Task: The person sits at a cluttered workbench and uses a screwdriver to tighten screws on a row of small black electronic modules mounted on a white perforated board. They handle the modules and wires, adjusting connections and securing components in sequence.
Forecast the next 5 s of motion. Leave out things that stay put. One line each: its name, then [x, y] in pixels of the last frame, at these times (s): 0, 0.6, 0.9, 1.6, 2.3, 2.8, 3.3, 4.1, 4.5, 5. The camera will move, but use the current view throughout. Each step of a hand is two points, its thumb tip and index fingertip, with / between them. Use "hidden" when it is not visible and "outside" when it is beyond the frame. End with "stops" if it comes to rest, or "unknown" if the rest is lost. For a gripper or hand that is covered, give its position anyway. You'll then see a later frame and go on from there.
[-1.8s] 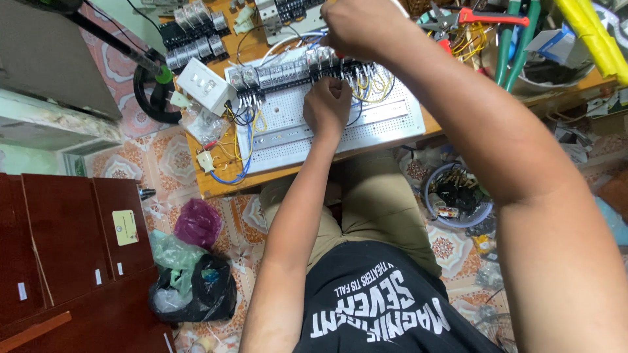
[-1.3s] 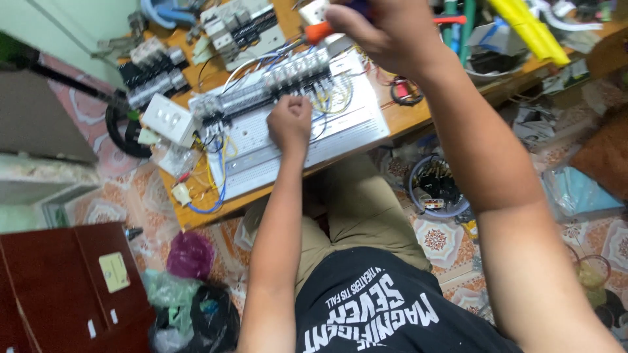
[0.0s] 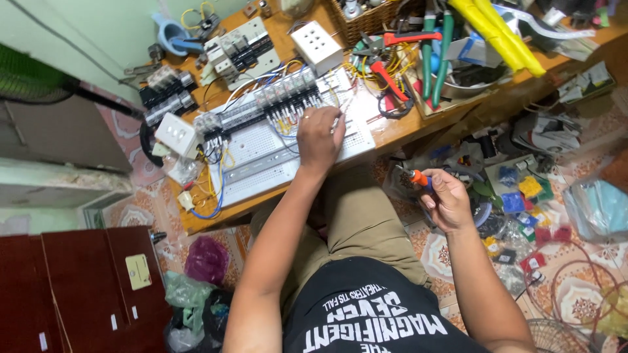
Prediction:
orange and blue screwdriver: [419, 178] [398, 180] [397, 182] [396, 182] [395, 185] [390, 186] [322, 101] [295, 90] [293, 83] [292, 77]
black jumper wire: [290, 149] [307, 142] [307, 139] hidden hidden hidden hidden hidden hidden hidden
left hand: [342, 115]/[341, 116] [297, 121]/[295, 124] [300, 120]/[300, 124] [301, 119]/[303, 125] [300, 119]/[302, 126] [300, 119]/[302, 126] [302, 120]/[301, 128] stops
right hand: [437, 176]/[425, 175] [413, 177]/[405, 177] [411, 178]/[403, 177] [409, 179]/[402, 178] [409, 181]/[402, 180] [404, 184]/[398, 181] [328, 96]/[334, 93] [293, 85]/[290, 77] [287, 94]/[281, 65] [284, 85]/[287, 67]

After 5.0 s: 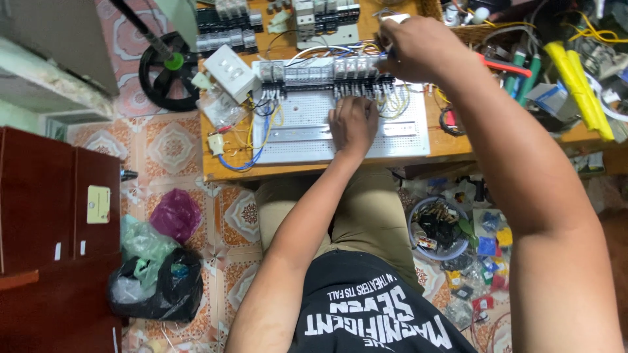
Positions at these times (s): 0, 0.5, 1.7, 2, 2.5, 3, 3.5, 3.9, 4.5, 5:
orange and blue screwdriver: [390, 55] [384, 63] [384, 67] [384, 64] [383, 63] [384, 63] [383, 60] [382, 59] [380, 64] [379, 65]

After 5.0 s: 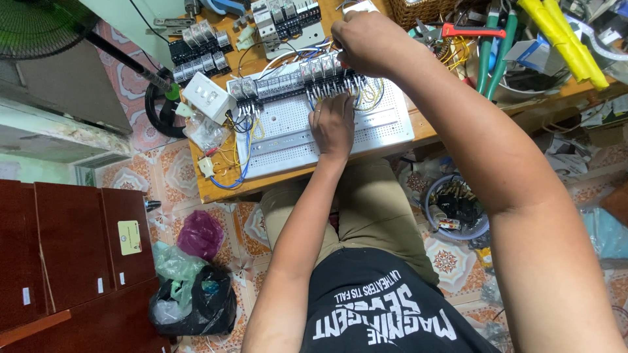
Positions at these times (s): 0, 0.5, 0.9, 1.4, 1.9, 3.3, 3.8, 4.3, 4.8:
orange and blue screwdriver: [343, 63] [338, 48] stops
right hand: [343, 57]/[344, 42] [340, 56]/[342, 42] [341, 54]/[342, 43] [341, 54]/[342, 42] [341, 54]/[343, 43] [343, 46]/[345, 41] stops

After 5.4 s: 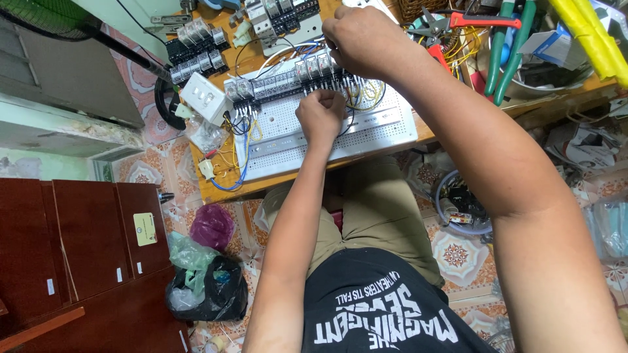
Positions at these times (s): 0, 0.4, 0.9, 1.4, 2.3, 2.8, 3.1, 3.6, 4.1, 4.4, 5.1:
orange and blue screwdriver: [332, 47] [332, 47] [328, 41] [334, 45] [333, 62] [334, 61] [334, 65] [334, 64] [333, 64] [332, 64] [335, 56]
right hand: [334, 44]/[338, 39] [333, 43]/[337, 38] [335, 42]/[335, 38] [336, 53]/[334, 41] [320, 57]/[331, 34] [324, 56]/[329, 35] [323, 61]/[332, 37] [328, 61]/[327, 30] [333, 59]/[326, 35] [327, 60]/[327, 34] [329, 65]/[327, 35]

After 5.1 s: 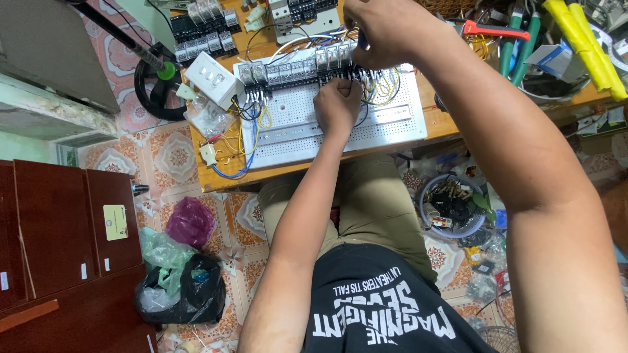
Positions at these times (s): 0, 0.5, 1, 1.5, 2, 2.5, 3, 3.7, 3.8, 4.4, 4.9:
orange and blue screwdriver: [361, 44] [356, 42] [353, 40] [352, 40] [358, 42] [399, 33] [417, 77] [411, 78] stops
black jumper wire: [366, 116] [364, 116] [364, 118] [365, 117] [369, 124] [369, 120] [369, 118] [372, 118] [372, 118] [340, 125] [340, 125]
left hand: [355, 84]/[356, 92] [354, 84]/[356, 92] [355, 84]/[356, 94] [357, 83]/[356, 93] [366, 83]/[354, 94] [366, 85]/[357, 100] [362, 90]/[356, 96] [360, 88]/[357, 95] [361, 88]/[357, 95] [365, 89]/[356, 95] [313, 95]/[310, 92]
right hand: [353, 53]/[355, 23] [356, 52]/[358, 28] [353, 50]/[363, 31] [350, 50]/[362, 31] [346, 50]/[361, 28] [403, 29]/[424, 19] [413, 87]/[431, 84] [413, 86]/[426, 84] [414, 86]/[427, 85] [416, 85]/[425, 84] [409, 90]/[422, 80]

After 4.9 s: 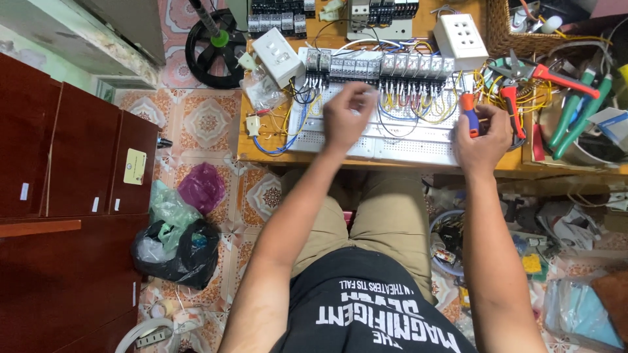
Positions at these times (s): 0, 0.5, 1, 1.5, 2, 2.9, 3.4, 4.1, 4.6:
orange and blue screwdriver: [467, 103] [478, 131] [408, 131] [398, 131] [397, 133] [397, 133] [397, 135] [444, 195] [468, 99]
left hand: [373, 94]/[371, 90] [312, 103]/[307, 101] [313, 103]/[300, 94] [311, 106]/[307, 106] [269, 142]/[256, 134] [266, 142]/[256, 136] [269, 135]/[264, 134] stops
right hand: [464, 115]/[480, 109] [487, 148]/[493, 138] [423, 147]/[424, 136] [409, 146]/[412, 137] [408, 148]/[411, 138] [408, 148]/[411, 138] [407, 146]/[409, 140] [425, 199]/[427, 193] [467, 109]/[468, 96]

